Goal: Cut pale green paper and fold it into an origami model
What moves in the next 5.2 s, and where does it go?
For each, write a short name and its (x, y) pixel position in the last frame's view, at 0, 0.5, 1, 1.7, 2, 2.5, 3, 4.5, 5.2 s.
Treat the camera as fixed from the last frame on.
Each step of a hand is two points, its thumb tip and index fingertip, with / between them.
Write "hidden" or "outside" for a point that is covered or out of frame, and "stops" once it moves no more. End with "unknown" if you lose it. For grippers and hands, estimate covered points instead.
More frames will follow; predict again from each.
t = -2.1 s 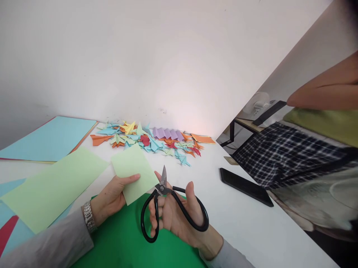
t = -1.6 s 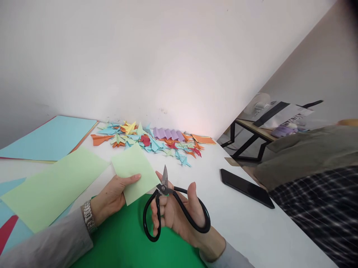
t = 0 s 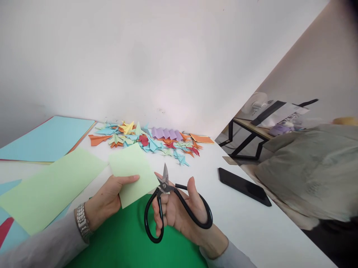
small pale green paper: (135, 173) (136, 174) (134, 174) (136, 178) (136, 179) (135, 178) (141, 185) (142, 187) (144, 190)
left hand: (143, 175)/(143, 166) (142, 178)/(146, 168) (140, 172)/(143, 164) (142, 173)/(142, 164) (142, 174)/(143, 167) (141, 173)/(142, 167) (140, 173)/(147, 174) (145, 178)/(148, 172) (146, 179)/(152, 173)
right hand: (190, 172)/(151, 174) (184, 171)/(152, 184) (186, 171)/(150, 181) (185, 170)/(152, 178) (186, 170)/(152, 177) (189, 169)/(153, 175) (188, 170)/(154, 185) (188, 169)/(153, 182) (189, 169)/(153, 178)

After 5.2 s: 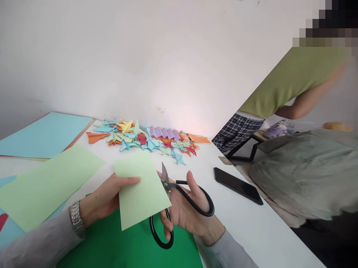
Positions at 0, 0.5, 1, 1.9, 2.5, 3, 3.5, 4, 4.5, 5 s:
small pale green paper: (142, 188) (141, 188) (142, 192) (147, 199) (148, 200) (149, 206) (151, 213) (151, 209) (153, 213) (154, 213)
left hand: (144, 177)/(149, 171) (142, 174)/(147, 170) (143, 177)/(147, 173) (144, 181)/(150, 175) (141, 178)/(142, 187) unknown
right hand: (186, 168)/(151, 176) (186, 168)/(152, 172) (186, 167)/(152, 174) (187, 168)/(154, 176) (189, 167)/(154, 174) (185, 168)/(151, 177) (188, 168)/(154, 174) (191, 167)/(156, 169) (187, 168)/(155, 173) (187, 168)/(154, 174)

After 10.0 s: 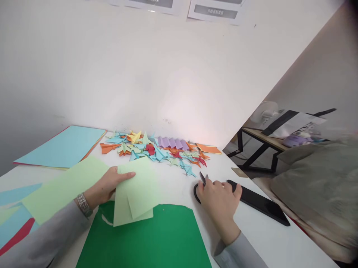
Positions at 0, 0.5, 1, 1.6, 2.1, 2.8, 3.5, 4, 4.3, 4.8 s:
small pale green paper: (142, 187) (103, 172) (125, 186) (163, 209) (165, 193) (166, 194) (168, 197) (166, 184) (165, 185) (163, 195)
small pale green paper: (126, 205) (90, 187) (92, 182) (95, 176) stops
long pale green paper sheet: (66, 186) (57, 205) (51, 198) stops
left hand: (138, 174)/(132, 175) (101, 162)/(91, 170) unknown
right hand: (202, 182)/(207, 187) (190, 185)/(194, 188) (187, 187)/(189, 190) (176, 200)/(164, 190) (172, 199)/(167, 183) (172, 197)/(167, 187) (173, 197)/(174, 192) (171, 193)/(174, 195) (172, 194)/(173, 190) (177, 196)/(175, 192)

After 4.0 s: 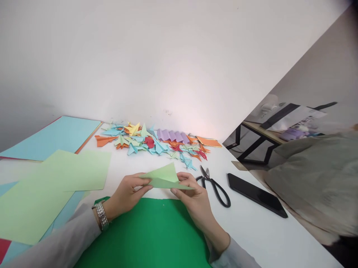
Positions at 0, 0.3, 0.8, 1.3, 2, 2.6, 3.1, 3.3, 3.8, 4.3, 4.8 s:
small pale green paper: (166, 179) (165, 180) (163, 190) (168, 195) (161, 180) (161, 179) (160, 180) (159, 177) (160, 180) (159, 184) (158, 189)
left hand: (152, 186)/(157, 188) (155, 196)/(157, 184) (156, 195)/(160, 172) (152, 187)/(155, 187) (137, 177)/(146, 166) (151, 187)/(153, 177) (152, 191)/(152, 184) (152, 191)/(152, 182) (153, 185)/(154, 186) (152, 179)/(152, 175) (153, 181)/(146, 162)
right hand: (172, 188)/(174, 191) (173, 189)/(173, 185) (178, 192)/(176, 187) (179, 189)/(177, 177) (174, 186)/(174, 181) (175, 185)/(176, 176) (169, 194)/(170, 184) (171, 190)/(170, 186) (171, 186)/(176, 188) (169, 188)/(174, 186) (166, 190)/(168, 192)

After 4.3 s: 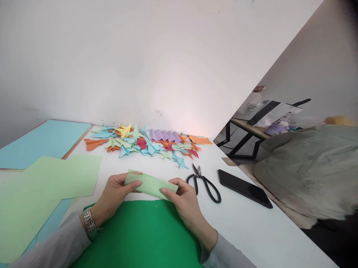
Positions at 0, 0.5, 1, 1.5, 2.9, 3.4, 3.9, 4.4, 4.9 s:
left hand: (143, 182)/(143, 177) (144, 183)/(138, 164) (146, 183)/(145, 182) (145, 181)/(143, 181) (147, 182)/(148, 185) stops
right hand: (161, 189)/(166, 186) (158, 192)/(160, 193) (156, 195)/(159, 195) (158, 192)/(159, 195) (162, 188)/(165, 191) (163, 186)/(164, 189) (165, 184)/(163, 187) (165, 182)/(166, 192) (165, 183)/(168, 193)

